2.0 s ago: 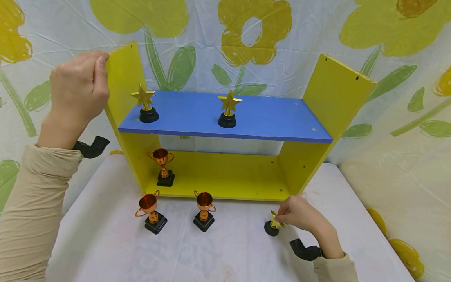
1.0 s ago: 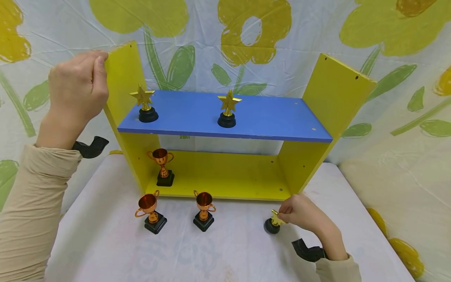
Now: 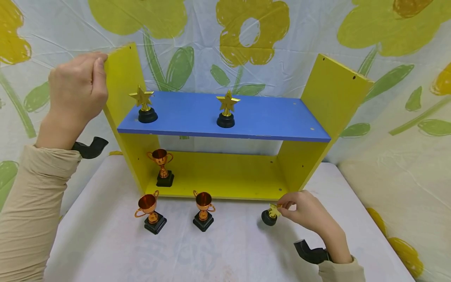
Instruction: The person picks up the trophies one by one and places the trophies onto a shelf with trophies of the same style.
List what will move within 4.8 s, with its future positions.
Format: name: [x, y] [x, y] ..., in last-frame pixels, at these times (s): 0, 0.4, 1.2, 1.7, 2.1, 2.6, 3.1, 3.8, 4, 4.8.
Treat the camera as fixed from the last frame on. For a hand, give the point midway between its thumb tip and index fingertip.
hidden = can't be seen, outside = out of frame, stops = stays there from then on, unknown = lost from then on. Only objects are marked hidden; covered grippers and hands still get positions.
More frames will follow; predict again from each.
gold star trophy: [271, 214] [271, 211] [274, 207] [275, 204] [274, 200] [276, 197] [277, 196] [282, 192] [283, 191] [284, 187]
right hand: [285, 210] [285, 206] [287, 198] [288, 194] [289, 192] [292, 186] [294, 184] [298, 180] [298, 178] [299, 173]

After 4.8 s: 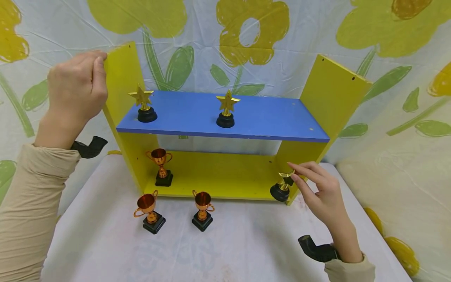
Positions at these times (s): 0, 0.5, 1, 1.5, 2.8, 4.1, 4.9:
gold star trophy: [283, 186] [283, 183] [285, 179] [287, 173] [294, 151] [298, 129] [296, 118]
right hand: [298, 173] [299, 170] [300, 165] [302, 158] [308, 132] [314, 109] [311, 99]

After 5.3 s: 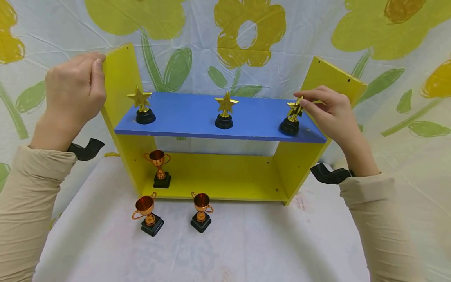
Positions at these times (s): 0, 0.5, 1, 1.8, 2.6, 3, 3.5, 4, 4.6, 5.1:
right hand: [306, 99] [304, 99] [304, 98] [304, 99] [307, 99] [304, 106] [299, 118] [295, 131] [285, 143] [283, 151]

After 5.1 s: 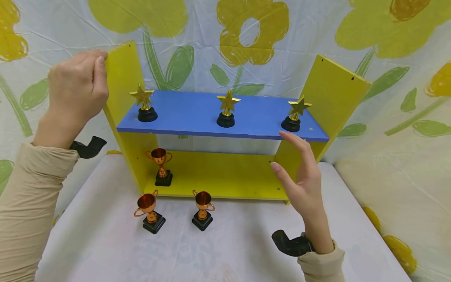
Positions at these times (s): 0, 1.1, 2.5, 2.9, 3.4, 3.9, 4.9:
right hand: [285, 150] [272, 160] [228, 175] [221, 179] [213, 184] [207, 193] [205, 200]

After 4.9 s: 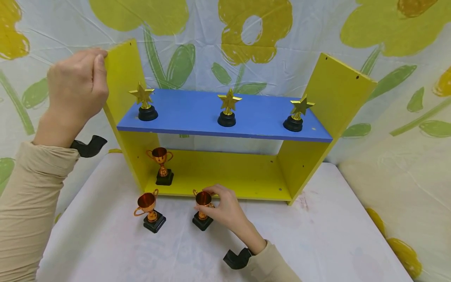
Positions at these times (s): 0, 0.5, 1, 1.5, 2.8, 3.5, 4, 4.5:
bronze cup trophy: [203, 211] [203, 211] [204, 210] [205, 209] [206, 206] [208, 203] [208, 201] [211, 197]
right hand: [206, 200] [206, 199] [207, 198] [208, 197] [212, 192] [214, 190] [214, 188] [217, 183]

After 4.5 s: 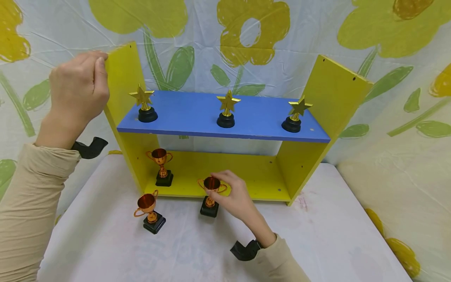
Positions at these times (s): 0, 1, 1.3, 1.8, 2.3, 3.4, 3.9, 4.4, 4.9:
bronze cup trophy: [211, 197] [215, 185] [217, 179] [217, 174] [218, 172] stops
right hand: [216, 183] [219, 172] [222, 166] [221, 161] [223, 160] [225, 159] stops

